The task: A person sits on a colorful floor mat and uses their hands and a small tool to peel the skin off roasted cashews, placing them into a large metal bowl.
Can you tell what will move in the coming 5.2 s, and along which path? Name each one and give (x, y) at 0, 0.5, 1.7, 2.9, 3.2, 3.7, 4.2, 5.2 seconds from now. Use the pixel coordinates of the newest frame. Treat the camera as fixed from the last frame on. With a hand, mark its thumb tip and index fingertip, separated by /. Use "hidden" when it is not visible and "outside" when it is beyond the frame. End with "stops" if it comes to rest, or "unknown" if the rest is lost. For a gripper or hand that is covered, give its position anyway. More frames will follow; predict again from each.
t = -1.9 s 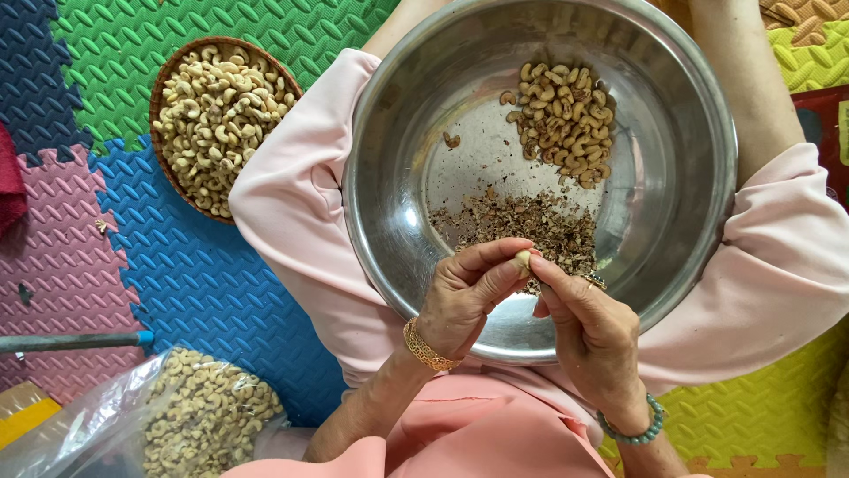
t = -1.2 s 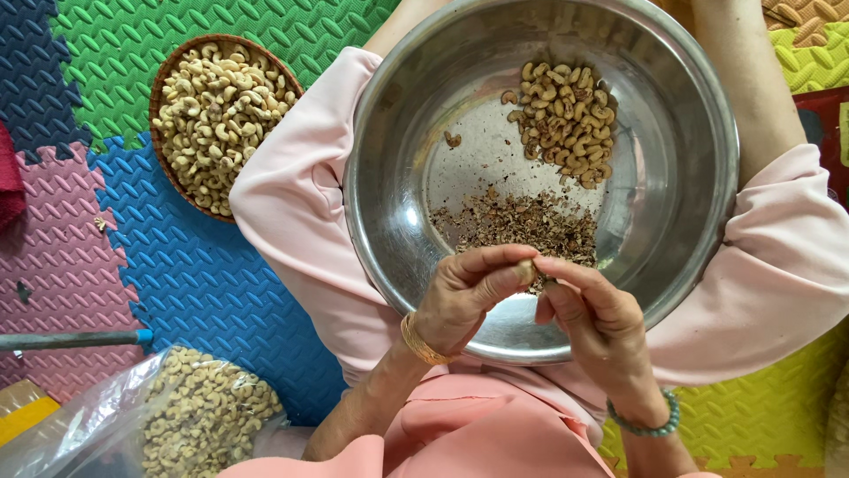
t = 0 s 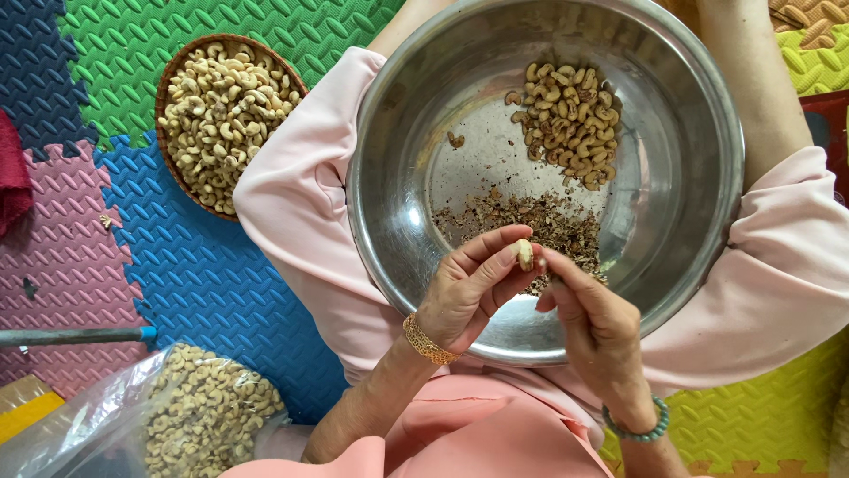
small metal peeling knife: (550, 276) (540, 281) (541, 283) (544, 283) (570, 277) (550, 280) (536, 276) (548, 280)
left hand: (512, 263)/(526, 236) (518, 265)/(527, 249) (519, 275)/(524, 250) (522, 285)/(520, 258) (521, 286)/(529, 255) (507, 271)/(514, 238) (512, 274)/(513, 248) (521, 283)/(528, 247)
right hand: (559, 294)/(550, 259) (552, 300)/(539, 266) (551, 303)/(541, 268) (554, 307)/(546, 270) (576, 301)/(570, 263) (558, 302)/(544, 266) (543, 303)/(540, 263) (560, 303)/(548, 268)

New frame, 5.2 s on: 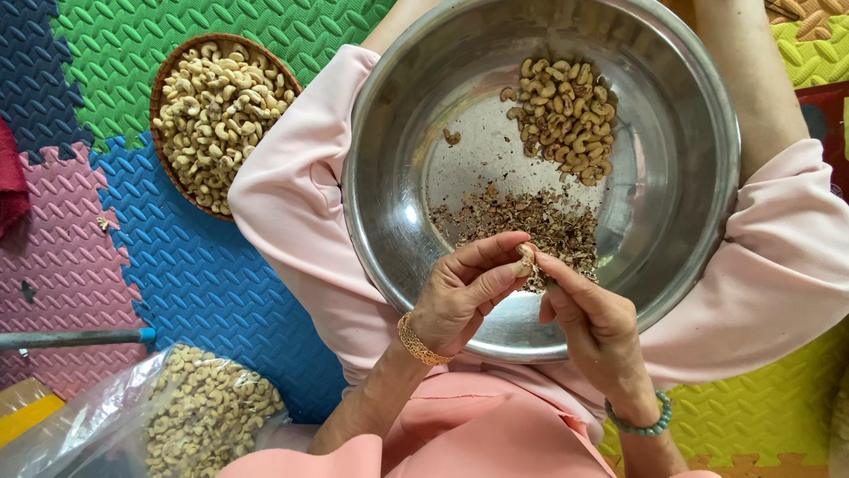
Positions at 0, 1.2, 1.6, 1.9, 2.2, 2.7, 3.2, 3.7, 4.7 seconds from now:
small metal peeling knife: (544, 276) (569, 273) (549, 280) (545, 282) (544, 284) (541, 283) (542, 283) (551, 280) (544, 275)
left hand: (516, 280)/(523, 243) (525, 287)/(535, 248) (528, 289)/(531, 249) (525, 293)/(528, 254) (525, 298)/(530, 258) (519, 290)/(530, 254) (519, 288)/(529, 255) (522, 285)/(532, 252) (520, 274)/(531, 243)
right hand: (555, 299)/(544, 265) (569, 291)/(562, 254) (562, 301)/(549, 266) (558, 304)/(546, 269) (560, 298)/(544, 272) (558, 305)/(541, 270) (556, 301)/(540, 272) (560, 293)/(541, 264) (551, 297)/(549, 257)

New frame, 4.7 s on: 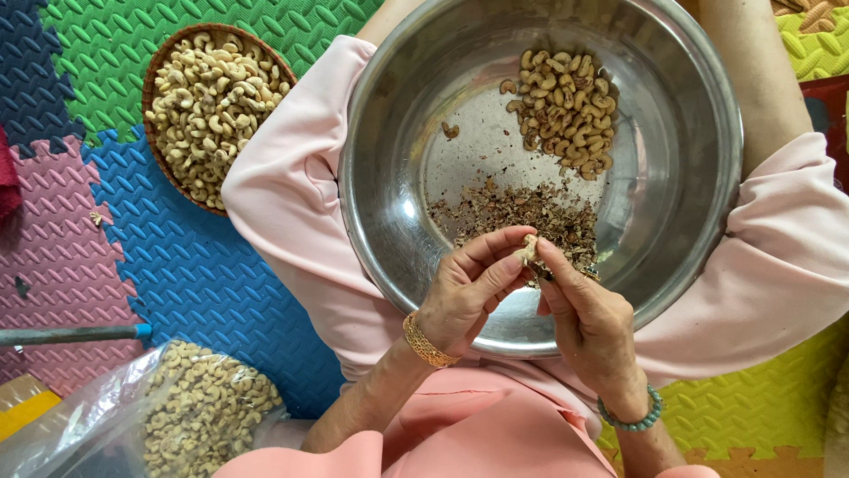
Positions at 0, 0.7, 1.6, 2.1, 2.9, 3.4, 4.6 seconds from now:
pale cashew nut: (529, 248) (527, 248) (524, 257) (522, 255) (528, 268) (523, 257) (517, 251)
left hand: (518, 269)/(530, 237) (519, 263)/(527, 234) (525, 271)/(529, 236) (522, 270)/(528, 240) (519, 279)/(533, 251) (518, 278)/(521, 250) (508, 254)/(517, 237)
right hand: (549, 292)/(547, 252) (545, 280)/(534, 249) (552, 285)/(538, 254) (552, 285)/(537, 256) (553, 282)/(539, 258) (566, 289)/(546, 259) (550, 295)/(537, 261)

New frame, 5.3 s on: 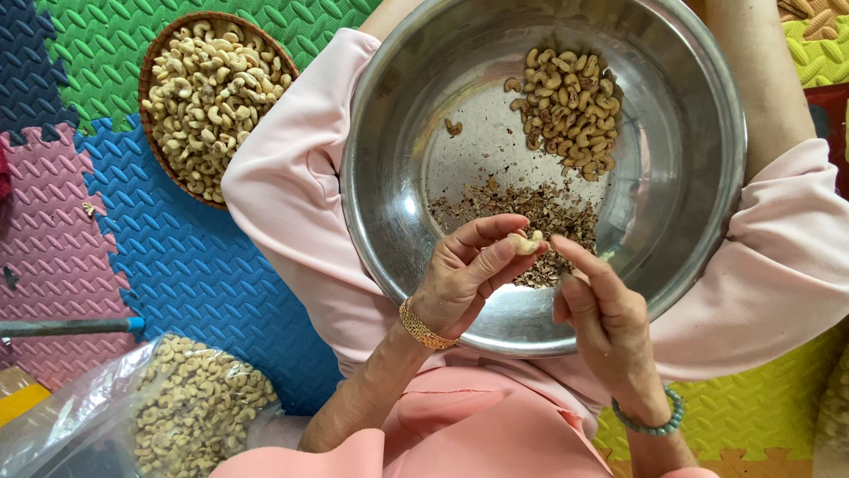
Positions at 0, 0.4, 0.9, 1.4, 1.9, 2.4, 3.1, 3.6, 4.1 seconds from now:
small metal peeling knife: (572, 270) (557, 261) (547, 260) (549, 262) (554, 259) (548, 262) (547, 261) stops
right hand: (569, 289)/(560, 248) (558, 284)/(553, 243) (550, 276)/(542, 234) (556, 280)/(546, 244) (557, 278)/(545, 239) (554, 283)/(541, 241) (554, 276)/(541, 241) (553, 278)/(541, 240) (540, 268)/(531, 235)

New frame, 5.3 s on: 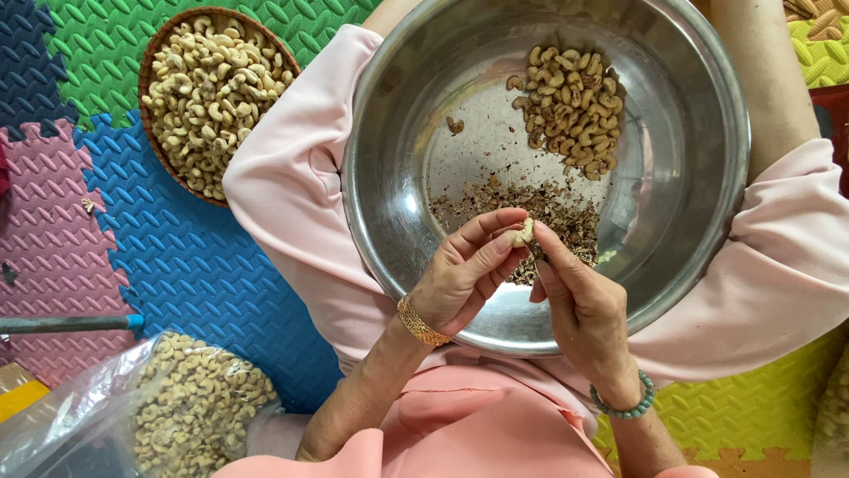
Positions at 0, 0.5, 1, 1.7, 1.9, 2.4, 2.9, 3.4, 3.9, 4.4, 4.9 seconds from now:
pale cashew nut: (523, 234) (520, 238) (523, 244) (522, 259) (523, 256) (520, 254) (524, 255) (522, 259) (520, 268) (524, 263) (524, 262)
small metal peeling knife: (537, 250) (537, 253) (540, 253) (556, 266) (557, 268) (545, 275) (540, 283) (538, 284) (540, 289) (541, 281) (545, 279)
left hand: (507, 242)/(522, 219) (510, 247)/(522, 222) (511, 253)/(524, 230) (519, 266)/(526, 232) (515, 252)/(522, 234) (513, 248)/(528, 235) (514, 256)/(528, 244) (519, 261)/(535, 249) (514, 268)/(541, 259) (516, 263)/(543, 249) (516, 258)/(539, 240)
right hand: (546, 273)/(538, 232) (546, 268)/(534, 232) (548, 270)/(538, 239) (562, 280)/(545, 255) (564, 281)/(545, 261) (553, 294)/(530, 265) (557, 307)/(536, 274) (568, 303)/(536, 277) (555, 311)/(535, 275) (557, 302)/(538, 270) (557, 295)/(533, 268)

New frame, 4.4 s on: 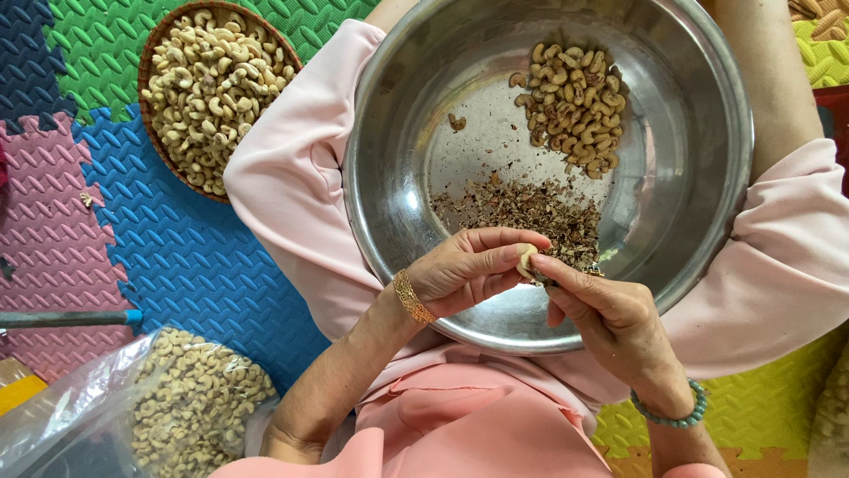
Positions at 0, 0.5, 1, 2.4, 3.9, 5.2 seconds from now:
pale cashew nut: (525, 260) (525, 259) (523, 253) (537, 252) (532, 231) (531, 236)
small metal peeling knife: (543, 279) (546, 277) (539, 274) (548, 276) (559, 250) (574, 259)
left hand: (518, 261)/(544, 247) (518, 255)/(541, 238) (516, 251)/(538, 234) (529, 246)/(547, 232) (517, 231)/(535, 217) (524, 248)/(533, 228)
right hand: (558, 300)/(540, 267) (559, 292)/(535, 265) (551, 293)/(534, 263) (565, 297)/(544, 270) (570, 269)/(564, 241) (584, 280)/(570, 245)

